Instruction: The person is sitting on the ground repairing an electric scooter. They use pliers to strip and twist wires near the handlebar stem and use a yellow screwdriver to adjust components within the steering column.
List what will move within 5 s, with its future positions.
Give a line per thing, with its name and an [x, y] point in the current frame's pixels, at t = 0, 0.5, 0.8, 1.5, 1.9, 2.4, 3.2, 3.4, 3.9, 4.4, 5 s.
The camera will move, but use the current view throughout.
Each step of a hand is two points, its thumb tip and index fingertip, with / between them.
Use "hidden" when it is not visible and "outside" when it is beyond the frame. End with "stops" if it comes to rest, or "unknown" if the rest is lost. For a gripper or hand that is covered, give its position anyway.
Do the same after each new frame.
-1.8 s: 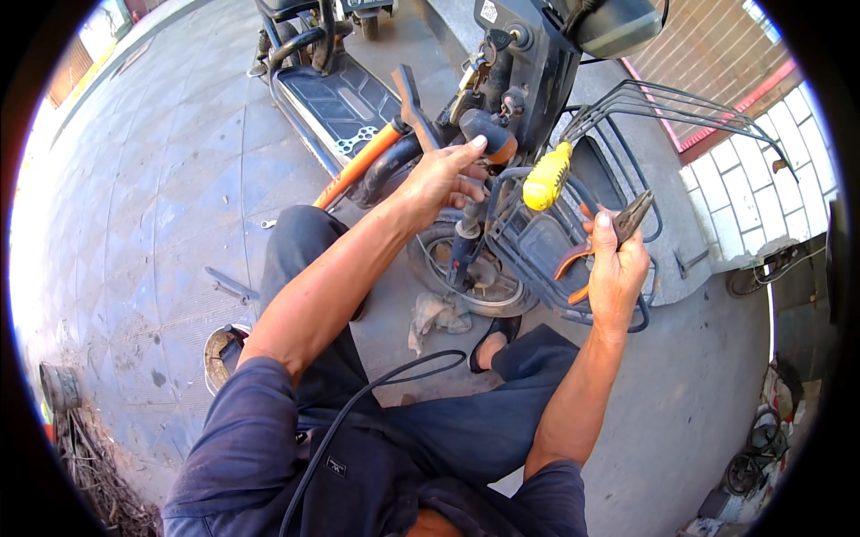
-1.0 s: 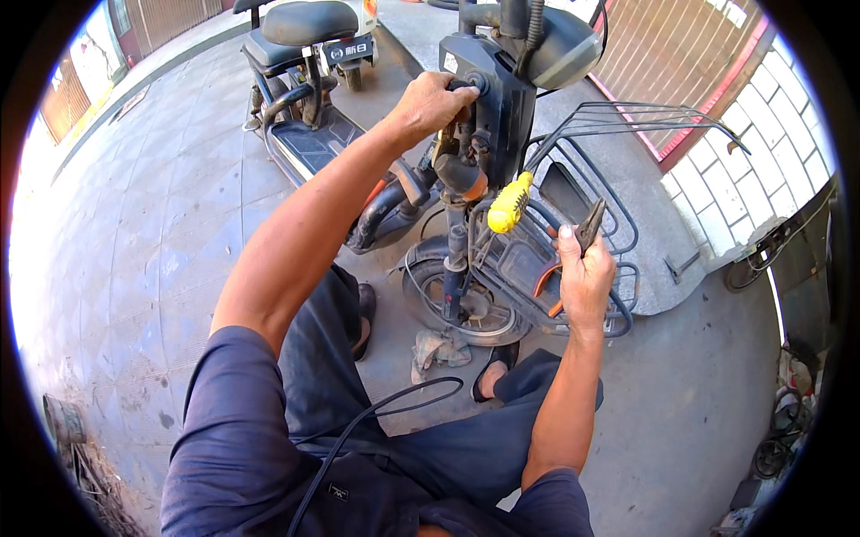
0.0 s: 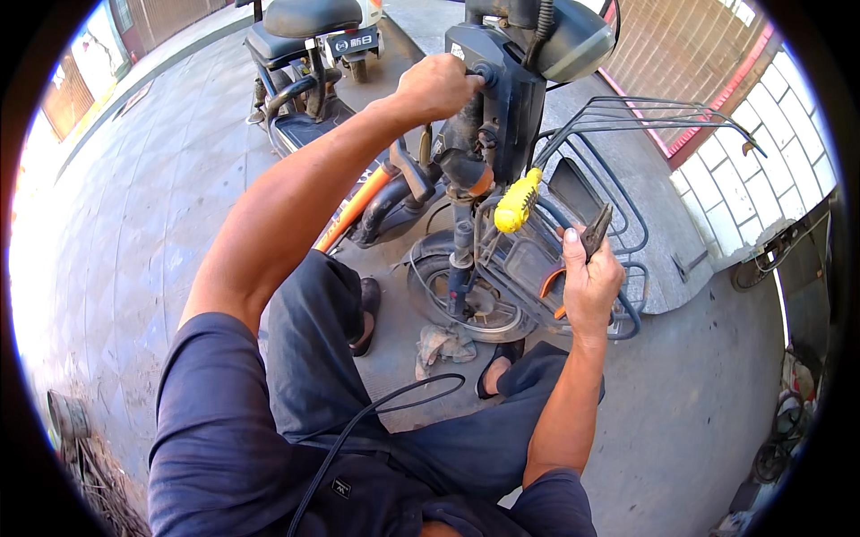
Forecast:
bunch of keys with black remote fob: [430, 126] [422, 122] [423, 127] [427, 127] [440, 141] [442, 139] [435, 136] [428, 139] [410, 126] [424, 141] [448, 144]
left hand: [478, 78]/[453, 87] [478, 77]/[454, 93] [477, 74]/[455, 100] [480, 80]/[450, 96] [466, 67]/[467, 93] [475, 71]/[470, 94] [472, 70]/[465, 95] [475, 71]/[465, 93] [475, 84]/[443, 85] [472, 69]/[462, 95] [468, 64]/[459, 93]

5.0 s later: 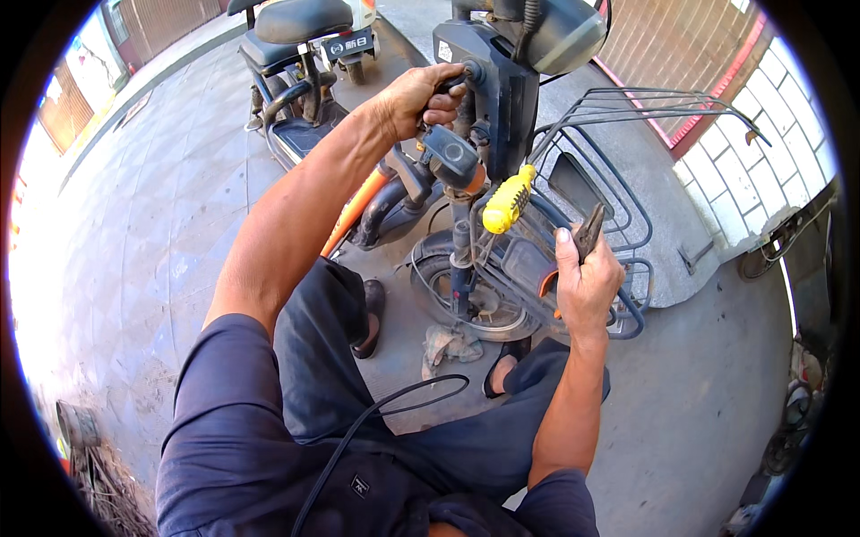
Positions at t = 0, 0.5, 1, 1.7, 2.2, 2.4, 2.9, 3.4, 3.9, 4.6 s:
bunch of keys with black remote fob: [443, 144] [407, 124] [396, 127] [426, 114] [444, 121] [439, 117] [435, 126] [432, 126] [426, 122] [433, 119]
left hand: [462, 61]/[454, 91] [473, 65]/[452, 100] [478, 76]/[440, 91] [453, 52]/[449, 95] [471, 108]/[459, 103] [468, 103]/[452, 89] [455, 77]/[444, 101] [458, 67]/[456, 92] stops

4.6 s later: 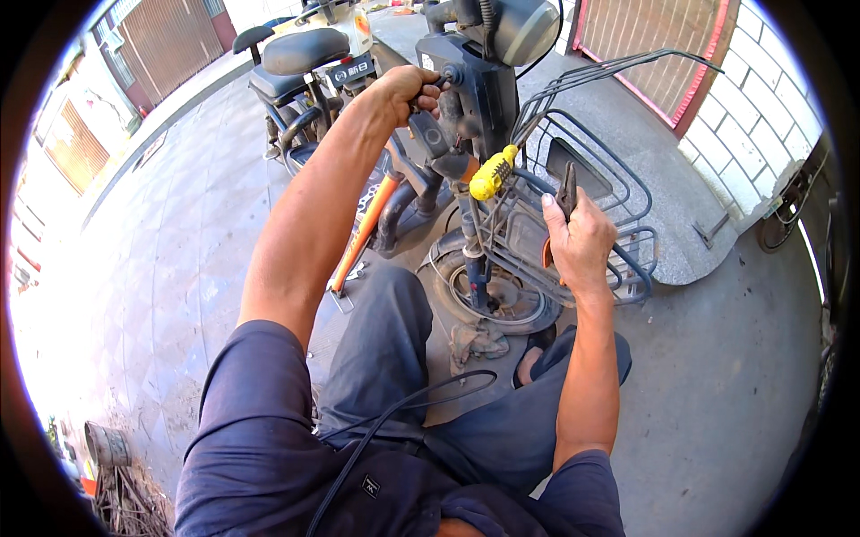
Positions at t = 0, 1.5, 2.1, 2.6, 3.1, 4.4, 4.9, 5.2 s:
left hand: [435, 71]/[445, 84] [449, 73]/[449, 97] [443, 71]/[451, 86] [453, 81]/[444, 96] [441, 70]/[444, 99] [442, 72]/[447, 95] [435, 72]/[445, 86] [451, 79]/[447, 95]

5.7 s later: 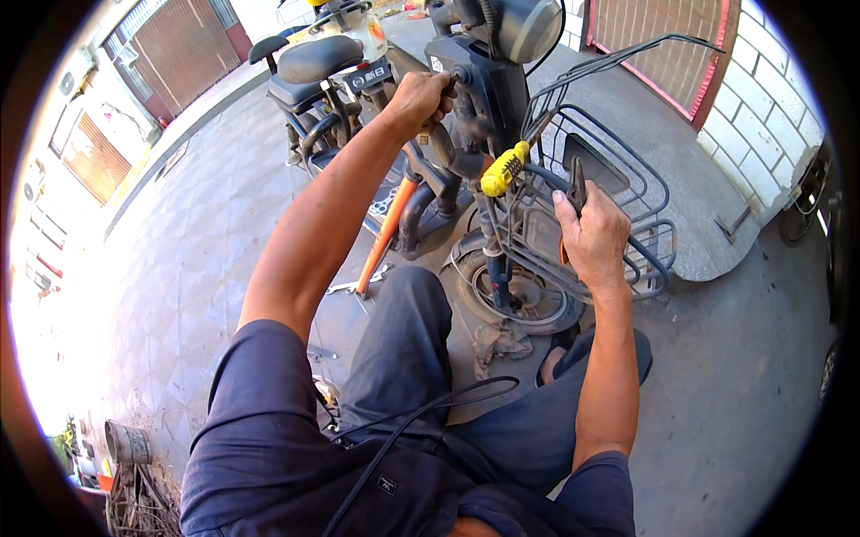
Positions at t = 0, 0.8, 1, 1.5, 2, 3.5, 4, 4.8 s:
bunch of keys with black remote fob: [437, 133] [423, 129] [431, 132] [432, 130] [427, 132] [433, 133] [428, 131] [417, 124]
left hand: [449, 75]/[453, 98] [454, 85]/[437, 95] [454, 80]/[448, 99] [456, 75]/[454, 90] [454, 77]/[444, 97] [457, 76]/[455, 92] [455, 81]/[442, 98] [459, 83]/[435, 94]

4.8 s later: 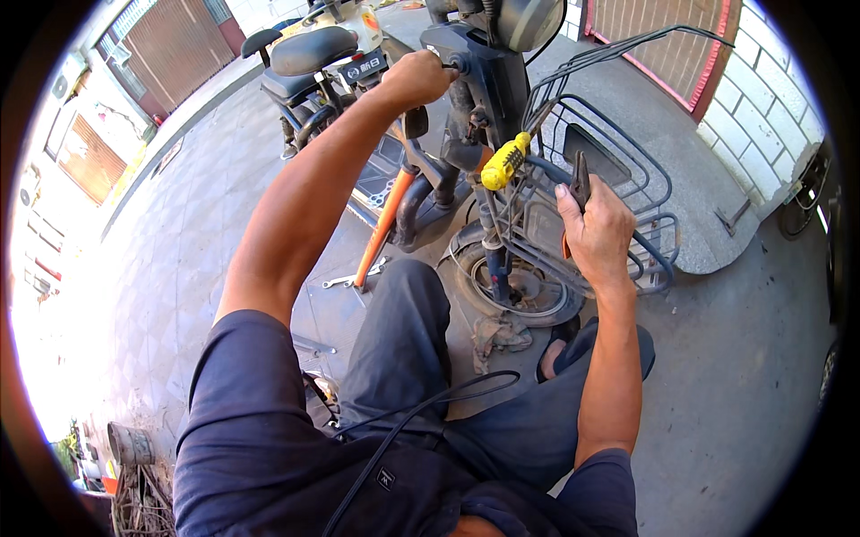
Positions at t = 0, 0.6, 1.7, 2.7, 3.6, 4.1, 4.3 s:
pliers with orange and purple handles: [578, 205] [578, 206] [580, 207] [551, 321] [498, 344] [488, 324] [476, 317]
bunch of keys with black remote fob: [415, 115] [420, 125] [421, 122] [432, 135] stops
left hand: [458, 74]/[433, 84] [450, 63]/[448, 84] [457, 67]/[448, 87] [500, 313]/[495, 309] [488, 339]/[485, 350] [492, 321]/[483, 329] [491, 313]/[491, 330]
right hand: [561, 192]/[579, 197] [561, 194]/[579, 197] [562, 191]/[579, 200] [566, 285]/[557, 296] [501, 318]/[484, 324] [483, 328]/[478, 329] [467, 331]/[478, 320]

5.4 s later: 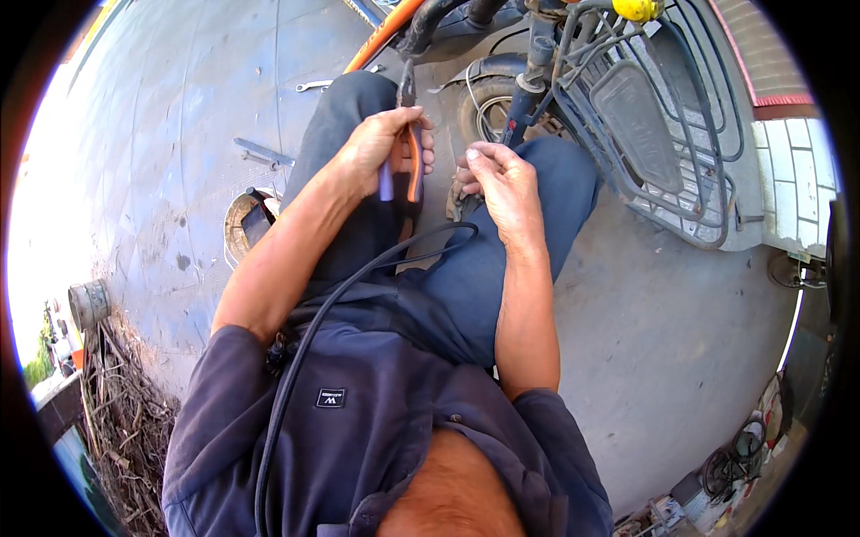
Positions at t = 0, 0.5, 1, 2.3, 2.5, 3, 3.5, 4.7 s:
pliers with orange and purple handles: [404, 132] [390, 125] [352, 88] [374, 80] [388, 87] [383, 108] [388, 80] [420, 51]
dirty grey rag: [458, 197] [458, 197] [458, 197] [468, 191] [469, 190] [443, 102] [420, 51] [471, 27]
left hand: [414, 110]/[428, 127] [401, 97]/[416, 118] [354, 53]/[378, 65] [383, 59]/[397, 71] [399, 67]/[409, 78] [388, 77]/[403, 96] [409, 68]/[415, 67] [429, 38]/[433, 41]
right hand: [471, 153]/[467, 149] [433, 150]/[435, 147] [433, 172]/[440, 165] [475, 191]/[488, 183] [479, 189]/[483, 183] [459, 113]/[464, 108] [422, 70]/[439, 49] [519, 65]/[506, 26]

